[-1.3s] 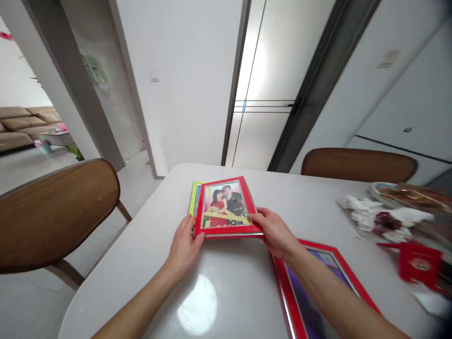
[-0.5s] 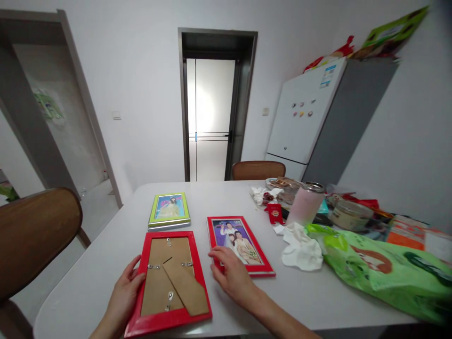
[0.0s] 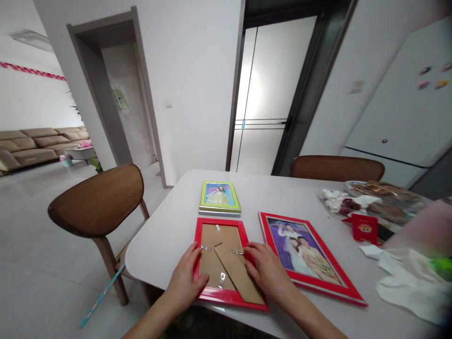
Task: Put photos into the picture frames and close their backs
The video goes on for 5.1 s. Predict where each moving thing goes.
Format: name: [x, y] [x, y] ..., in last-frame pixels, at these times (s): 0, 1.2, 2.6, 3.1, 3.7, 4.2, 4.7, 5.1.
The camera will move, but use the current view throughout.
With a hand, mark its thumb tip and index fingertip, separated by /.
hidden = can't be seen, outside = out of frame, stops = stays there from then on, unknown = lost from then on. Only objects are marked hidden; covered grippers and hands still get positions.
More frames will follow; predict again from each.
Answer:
red picture frame: [226, 259] [220, 250] [216, 248] [211, 235] [216, 254] [223, 253] [219, 257] [216, 254]
red frame's brown backing board: [226, 259] [226, 248] [204, 250] [162, 249] [154, 269] [135, 255] stops
photo of couple in red dress and suit: hidden hidden hidden [188, 256] [188, 256] [191, 226] [178, 250] [180, 249]
right hand: [245, 260]/[240, 253] [204, 239]/[204, 238] [223, 264]/[218, 248] unknown

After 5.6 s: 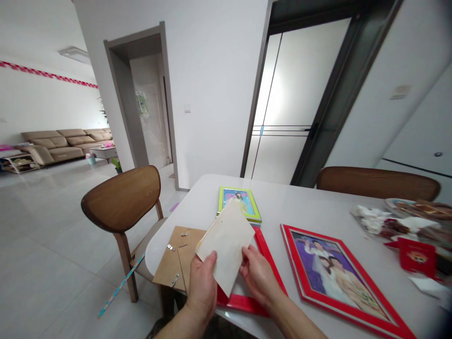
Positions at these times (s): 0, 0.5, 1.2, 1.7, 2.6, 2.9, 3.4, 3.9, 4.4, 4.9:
red picture frame: [253, 266] [253, 266] [253, 266] [253, 266] [237, 254] stops
red frame's brown backing board: [180, 259] [180, 259] [183, 257] [182, 252] [237, 249] [236, 250] [240, 252] [237, 256] [235, 251] [235, 251]
photo of couple in red dress and suit: [227, 245] [249, 261] [241, 261] [243, 262] hidden hidden hidden hidden hidden hidden
left hand: [214, 249]/[212, 236] [231, 298]/[233, 266] [189, 298]/[194, 265] [173, 280]/[175, 262] [236, 299]/[235, 278] [231, 302]/[229, 288] [230, 303]/[228, 286] [229, 304]/[228, 286] [228, 303]/[228, 285] [229, 306]/[229, 283]
right hand: [242, 245]/[238, 234] [263, 251]/[255, 234] [247, 251]/[247, 240] [200, 283]/[194, 254] [257, 283]/[251, 265] [260, 260]/[252, 251] [258, 255]/[251, 256] [251, 268]/[251, 260] [243, 287]/[232, 287] [221, 252]/[217, 253]

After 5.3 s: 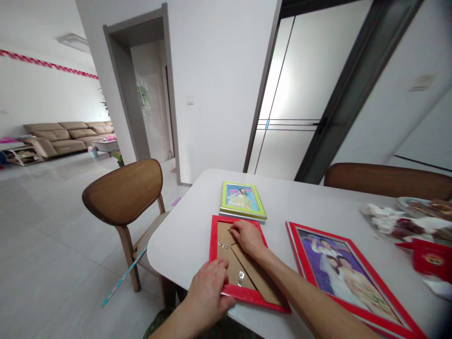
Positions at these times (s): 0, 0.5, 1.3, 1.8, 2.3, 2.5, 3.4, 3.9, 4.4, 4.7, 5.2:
red picture frame: [242, 259] [244, 259] [359, 255] [360, 272] [357, 278] stops
photo of couple in red dress and suit: hidden hidden [353, 253] [357, 270] [356, 277] stops
green picture frame: [242, 200] [242, 200] [242, 200] [242, 200] [240, 201] [243, 217] [239, 267] [243, 264] [241, 262] stops
green frame's brown backing board: hidden hidden hidden hidden hidden hidden [243, 271] [247, 266] [240, 266] [239, 261] [238, 260]
photo of woman in pale gown: [242, 199] [242, 199] [242, 199] [242, 199] [240, 200] [243, 216] hidden hidden hidden hidden hidden
left hand: [231, 304]/[231, 281] [237, 304]/[236, 280] [323, 269]/[300, 236] [286, 264]/[277, 239] [229, 234]/[221, 228] [228, 228]/[226, 228] [255, 318]/[267, 306] [230, 309]/[226, 281] [228, 310]/[222, 290] stops
right hand: [232, 228]/[231, 231] [238, 216]/[240, 222] [356, 257]/[341, 248] [355, 249]/[355, 243] [242, 218]/[237, 214] [238, 237]/[234, 234] [267, 260]/[271, 240] [263, 261]/[257, 253] [251, 267]/[243, 259] [237, 285]/[233, 290] [218, 249]/[217, 251]

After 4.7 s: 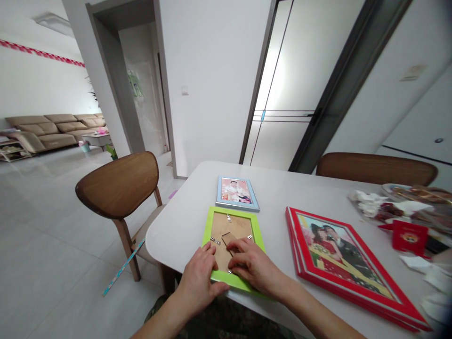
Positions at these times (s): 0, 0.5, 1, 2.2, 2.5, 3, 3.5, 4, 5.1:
green picture frame: [234, 245] [233, 245] [235, 248] [248, 260] [239, 248] [252, 246] [245, 252] stops
green frame's brown backing board: [234, 243] [233, 242] [233, 247] [218, 240] [182, 241] [176, 241] stops
photo of woman in pale gown: hidden hidden hidden hidden [238, 247] [246, 238] [203, 236] [206, 240] [244, 248]
left hand: [223, 290]/[218, 273] [224, 291]/[218, 273] [225, 292]/[219, 274] [199, 235]/[194, 224] [169, 240]/[167, 228] [245, 267]/[238, 231] [185, 241]/[180, 223] [199, 265]/[203, 240] [230, 284]/[227, 253]
right hand: [232, 268]/[228, 272] [214, 236]/[213, 238] [231, 219]/[229, 218] [234, 240]/[231, 227] [261, 243]/[262, 228] [266, 235]/[269, 214] [265, 240]/[267, 226] [233, 238]/[233, 222] [259, 242]/[251, 229]

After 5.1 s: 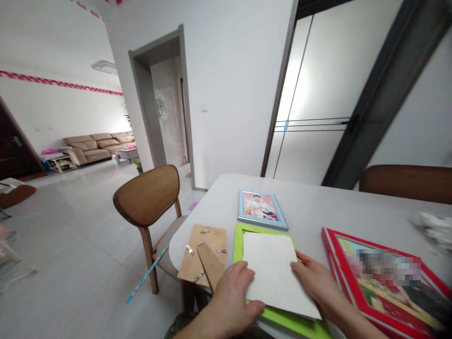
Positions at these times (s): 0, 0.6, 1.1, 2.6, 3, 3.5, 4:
green picture frame: [274, 275] [274, 275] [274, 275] [272, 269] [274, 268] [270, 266] [269, 267]
green frame's brown backing board: [203, 255] [203, 255] [212, 250] [277, 263] [277, 262] [272, 259] [269, 260]
left hand: [261, 310]/[255, 274] [256, 297]/[259, 288] [191, 274]/[196, 258] [265, 326]/[260, 301] [263, 321]/[260, 300] [257, 320]/[255, 300] [256, 319]/[255, 300]
right hand: [293, 266]/[282, 250] [286, 259]/[289, 258] [209, 284]/[208, 259] [292, 264]/[287, 266] [293, 265]/[287, 269] [271, 295]/[262, 296] [278, 303]/[265, 306]

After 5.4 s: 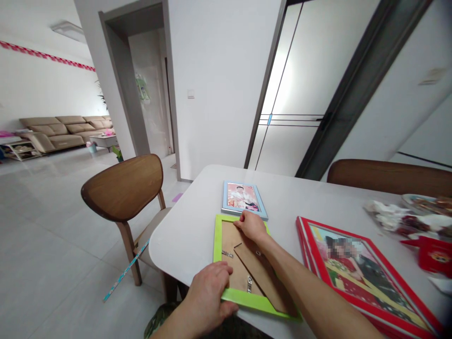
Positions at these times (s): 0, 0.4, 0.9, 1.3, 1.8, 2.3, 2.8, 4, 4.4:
green picture frame: [248, 261] [249, 262] [316, 252] [374, 274] [349, 253] [352, 255] stops
photo of woman in pale gown: hidden hidden [319, 251] [375, 272] [350, 251] stops
light blue picture frame: [244, 198] [244, 198] [244, 198] [244, 198] [244, 198] [244, 217] [241, 262] [242, 254] [241, 255]
left hand: [235, 309]/[234, 284] [237, 307]/[239, 292] [327, 286]/[294, 248] [344, 301]/[342, 274] [280, 244]/[277, 217] [244, 250]/[239, 229] [259, 315]/[265, 290] [231, 298]/[238, 285] [232, 299]/[237, 286]
right hand: [236, 222]/[240, 223] [277, 228]/[270, 229] [337, 256]/[325, 242] [403, 273]/[396, 264] [371, 249]/[375, 244] [336, 247]/[330, 231] [278, 255]/[273, 240] [237, 268]/[229, 261] [224, 236]/[223, 236]

